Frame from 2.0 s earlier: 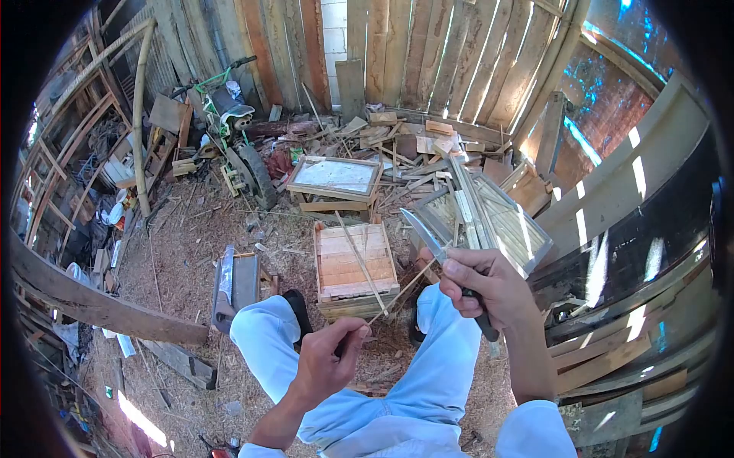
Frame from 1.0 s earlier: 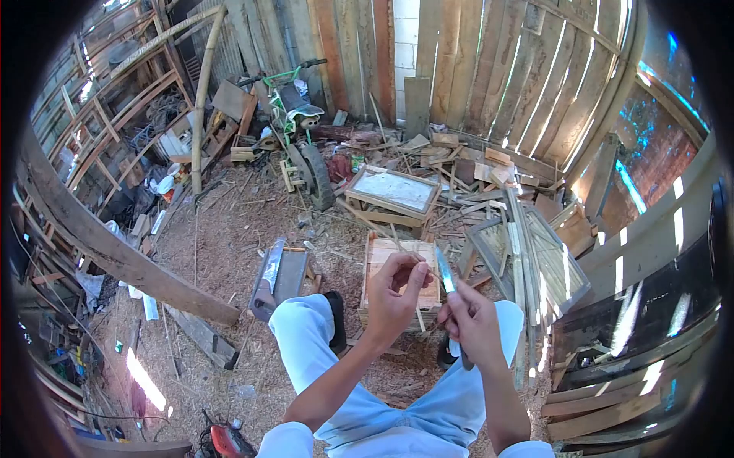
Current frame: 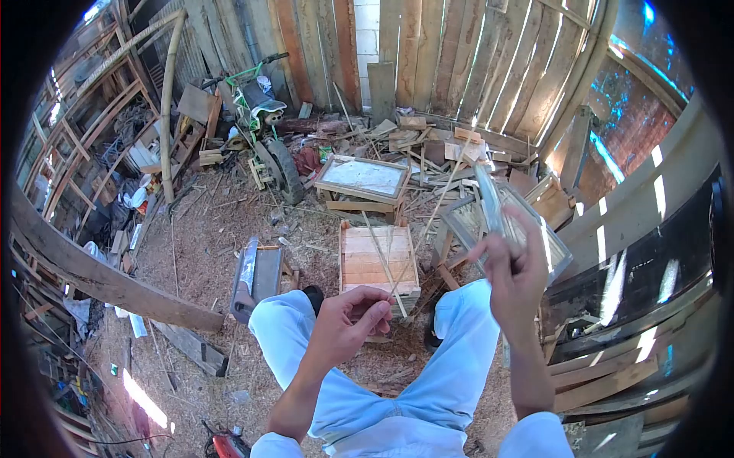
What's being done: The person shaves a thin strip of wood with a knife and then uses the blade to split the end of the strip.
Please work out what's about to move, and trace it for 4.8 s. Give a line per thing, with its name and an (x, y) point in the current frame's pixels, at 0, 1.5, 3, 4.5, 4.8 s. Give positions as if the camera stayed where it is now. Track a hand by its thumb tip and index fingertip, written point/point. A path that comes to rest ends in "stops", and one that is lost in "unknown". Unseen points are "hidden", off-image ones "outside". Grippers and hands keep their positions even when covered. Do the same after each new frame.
knife with dark handle: (500, 232) (442, 290) (464, 271) (452, 269) (423, 302)
thin wood strip: (432, 223) (467, 223) (481, 235) (469, 223) (479, 225)
left hand: (386, 303)/(392, 295) (397, 316)/(406, 319) (392, 319)/(400, 323) (397, 299)/(403, 299) (398, 299)/(403, 299)
right hand: (494, 236)/(498, 204) (442, 290)/(422, 281) (464, 267)/(445, 258) (452, 264)/(436, 258) (426, 298)/(405, 292)

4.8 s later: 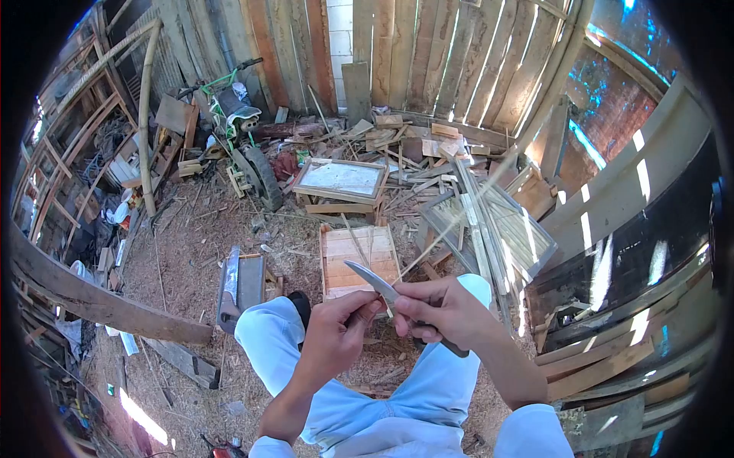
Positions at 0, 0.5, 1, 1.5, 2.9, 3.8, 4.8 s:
knife with dark handle: (401, 303) (459, 247) (437, 261) (457, 254) (488, 230) (454, 267) (429, 276)
thin wood strip: (455, 221) (449, 229) (454, 209) (456, 226) (445, 232) (430, 203) (459, 221)
left hand: (376, 301)/(382, 301) (372, 316)/(377, 318) (384, 280)/(388, 277) (375, 299)/(375, 295) (354, 300)/(354, 296) (364, 283)/(369, 279) (393, 303)/(400, 305)
right hand: (404, 299)/(383, 294) (456, 244)/(441, 250) (435, 251)/(419, 237) (455, 246)/(443, 258) (489, 215)/(472, 203) (459, 249)/(447, 226) (426, 283)/(414, 290)

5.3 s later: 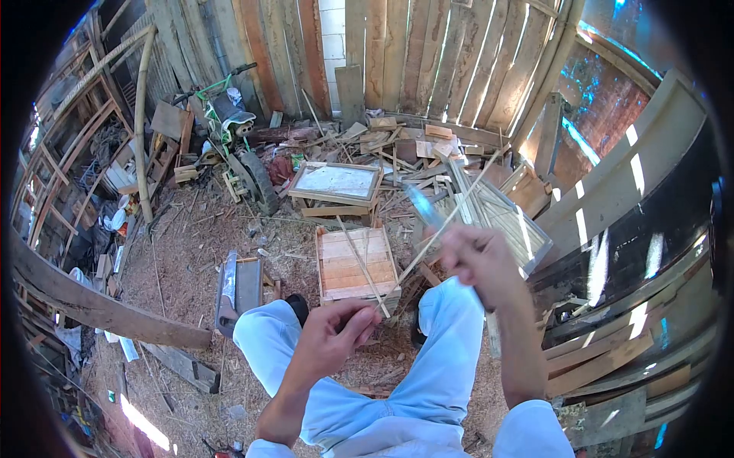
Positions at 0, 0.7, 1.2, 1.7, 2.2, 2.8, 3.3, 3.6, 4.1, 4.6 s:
knife with dark handle: (450, 243) (492, 211) (466, 248) (413, 276) (428, 262) (490, 211) (458, 206) (450, 201) (429, 213) (445, 212)
thin wood strip: (442, 229) (430, 246) (410, 203) (431, 224) (429, 232) (399, 251) (413, 216) (412, 215) (404, 189) (417, 204)
left hand: (373, 307)/(382, 314) (353, 308)/(355, 310) (360, 277)/(367, 283) (371, 291)/(372, 289) (374, 299)/(372, 293) (340, 295)/(338, 290) (359, 280)/(360, 279) (363, 284)/(365, 284) (392, 238)/(391, 232) (364, 227)/(369, 227)
right hand: (440, 244)/(429, 258) (492, 203)/(477, 198) (464, 232)/(454, 210) (411, 270)/(392, 264) (429, 254)/(411, 253) (486, 195)/(475, 187) (441, 190)/(432, 192) (438, 188)/(427, 191) (403, 205)/(400, 209) (425, 198)/(419, 201)

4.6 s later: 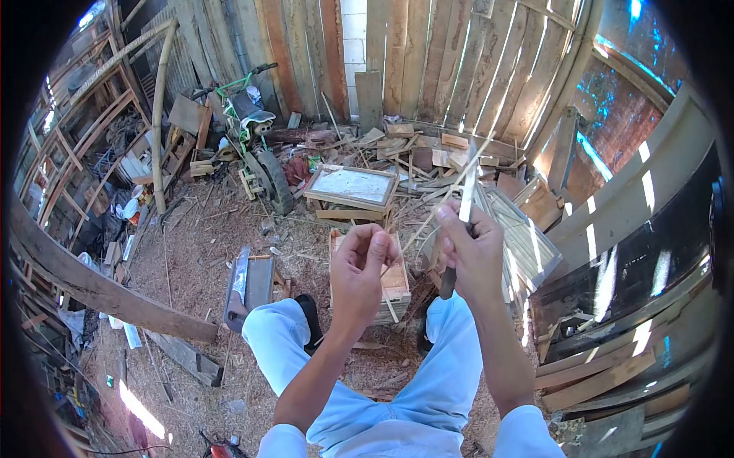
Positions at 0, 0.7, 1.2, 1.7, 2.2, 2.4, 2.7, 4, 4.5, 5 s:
knife with dark handle: (462, 221) (469, 198) (483, 192) (456, 243) (442, 245) (431, 255) (452, 245) (440, 249) (436, 254) (402, 278)
thin wood strip: (436, 212) (430, 210) (441, 212) (440, 198) (434, 182) (438, 180) (442, 205) (435, 190) (430, 188) (439, 206)
left hand: (384, 231)/(388, 231) (377, 247)/(382, 250) (387, 280)/(396, 283) (379, 274)/(383, 274) (373, 270)/(376, 271) (375, 271)/(378, 270) (381, 272)/(385, 274) (379, 266)/(385, 264) (375, 267)/(380, 265) (381, 274)/(388, 276)
right hand: (444, 206)/(438, 208) (458, 177)/(452, 177) (475, 168)/(467, 168) (447, 240)/(437, 229) (424, 243)/(420, 249) (413, 258)/(413, 256) (418, 242)/(418, 236) (424, 249)/(418, 251) (409, 258)/(415, 240) (403, 277)/(385, 265)

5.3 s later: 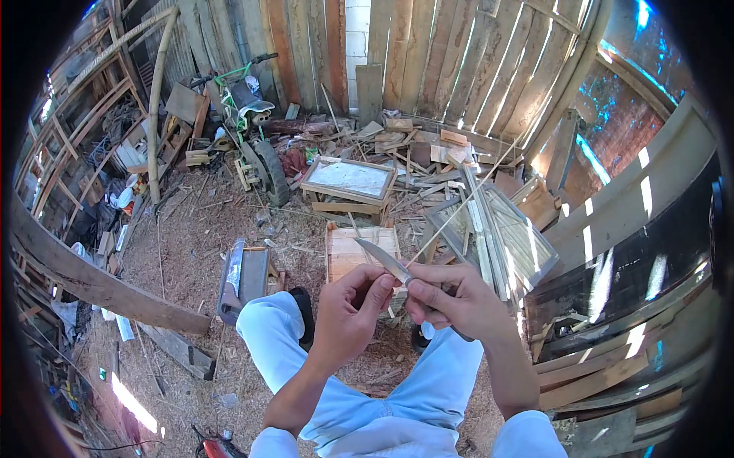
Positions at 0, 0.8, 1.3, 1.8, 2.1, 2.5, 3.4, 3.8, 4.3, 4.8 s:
knife with dark handle: (413, 282) (476, 235) (440, 259) (418, 285) (415, 288) (427, 275) (435, 270) (461, 245) (439, 259) (437, 261)
thin wood strip: (458, 211) (443, 238) (456, 225) (465, 217) (465, 217) (451, 228) (445, 230) (435, 238) (408, 257) (407, 257)
left hand: (392, 277)/(398, 280) (384, 288)/(387, 291) (384, 288)/(386, 288) (384, 288)/(384, 288) (382, 286)/(382, 286) (382, 288)/(383, 290) (374, 287)/(375, 288) (377, 284)/(377, 284) (389, 268)/(387, 269) (384, 275)/(382, 277)
right hand: (418, 281)/(395, 270) (466, 234)/(449, 223) (439, 259)/(418, 261) (427, 276)/(404, 270) (425, 279)/(399, 270) (439, 267)/(415, 257) (441, 257)/(421, 244) (461, 240)/(443, 222) (441, 255)/(419, 240) (441, 254)/(421, 240)

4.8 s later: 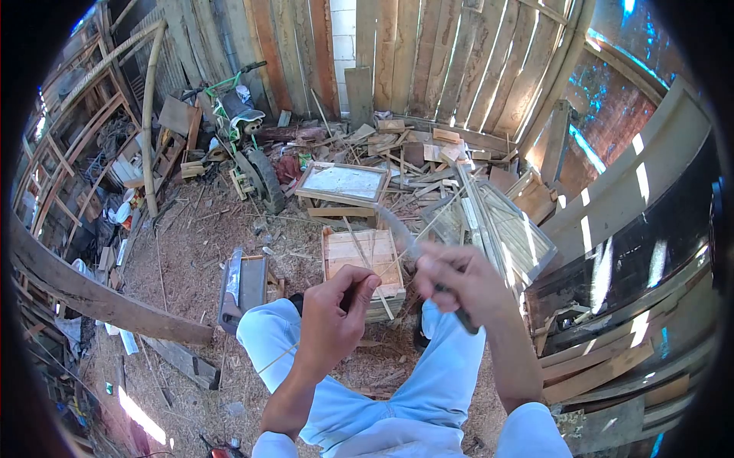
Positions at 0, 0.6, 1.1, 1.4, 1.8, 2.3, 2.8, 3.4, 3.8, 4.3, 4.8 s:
knife with dark handle: (425, 262) (442, 250) (447, 244) (453, 239) (448, 247) (435, 256) (455, 240) (495, 221) (482, 209) (456, 222) (438, 233)
thin wood strip: (396, 259) (395, 262) (392, 264) (393, 264) (379, 269) (381, 272) (378, 276) (356, 275) (382, 267) (391, 258) (387, 256)
left hand: (373, 278)/(371, 280) (369, 284)/(366, 284) (366, 285)/(363, 287) (363, 285)/(360, 287) (362, 286)/(358, 286) (364, 287)/(359, 286) (361, 289)/(358, 288) (343, 284)/(340, 285) (360, 281)/(358, 281) (380, 272)/(381, 268) (374, 259)/(378, 258)
right hand: (429, 255)/(409, 241) (437, 253)/(417, 244) (445, 239)/(425, 226) (451, 230)/(430, 218) (450, 239)/(428, 229) (440, 246)/(419, 235) (455, 234)/(431, 220) (498, 205)/(479, 190) (473, 193)/(454, 192) (436, 212)/(426, 213) (413, 232)/(407, 236)

